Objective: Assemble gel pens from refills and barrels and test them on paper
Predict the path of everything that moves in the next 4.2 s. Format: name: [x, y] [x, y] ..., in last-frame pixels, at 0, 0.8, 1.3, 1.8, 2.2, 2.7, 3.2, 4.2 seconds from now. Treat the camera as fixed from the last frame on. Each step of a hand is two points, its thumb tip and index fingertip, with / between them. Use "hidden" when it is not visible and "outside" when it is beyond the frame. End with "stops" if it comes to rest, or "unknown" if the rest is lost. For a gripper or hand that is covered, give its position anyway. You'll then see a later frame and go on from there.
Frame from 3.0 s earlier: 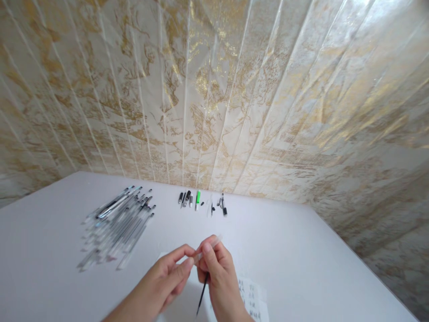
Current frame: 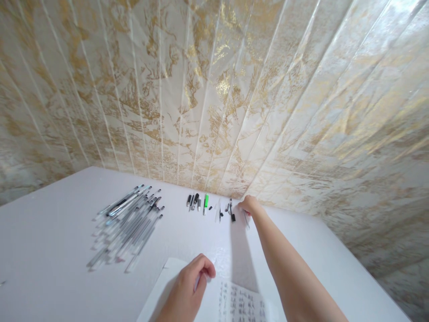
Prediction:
clear gel pen barrel: hidden hidden hidden hidden [198, 249] [201, 264] [193, 264] [197, 264]
left hand: [206, 274]/[213, 282] [207, 274]/[213, 283] [206, 275]/[214, 278] [142, 246]/[141, 248] [181, 257]/[180, 263] [189, 271]/[183, 286] [193, 266]/[186, 274] [194, 268]/[183, 280]
right hand: [239, 205]/[242, 203] [242, 212]/[244, 213] [244, 210]/[245, 210] [235, 240]/[230, 237] [226, 230]/[235, 257] [216, 238]/[230, 258] [217, 245]/[227, 260] [216, 254]/[221, 267]

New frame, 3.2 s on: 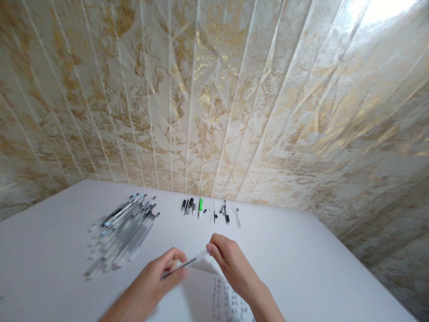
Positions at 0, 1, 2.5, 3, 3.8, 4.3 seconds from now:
clear gel pen barrel: [187, 263] [191, 263] [174, 256] [165, 253] [200, 246] [204, 249]
black ink refill: hidden hidden [177, 256] [183, 248] [224, 260] hidden
left hand: [187, 264]/[181, 274] [188, 266]/[179, 280] [176, 258]/[169, 265] [168, 256]/[172, 254] [184, 262]/[184, 272] unknown
right hand: [209, 243]/[218, 256] [208, 251]/[213, 263] [203, 260]/[203, 248] [211, 237]/[211, 248] [229, 226]/[222, 236] [205, 243]/[194, 257]

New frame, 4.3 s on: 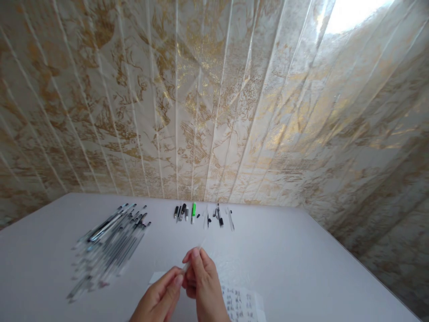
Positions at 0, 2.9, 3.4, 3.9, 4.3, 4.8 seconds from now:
clear gel pen barrel: [194, 255] [236, 217] stops
right hand: [195, 249]/[185, 265] [238, 213]/[240, 210] unknown

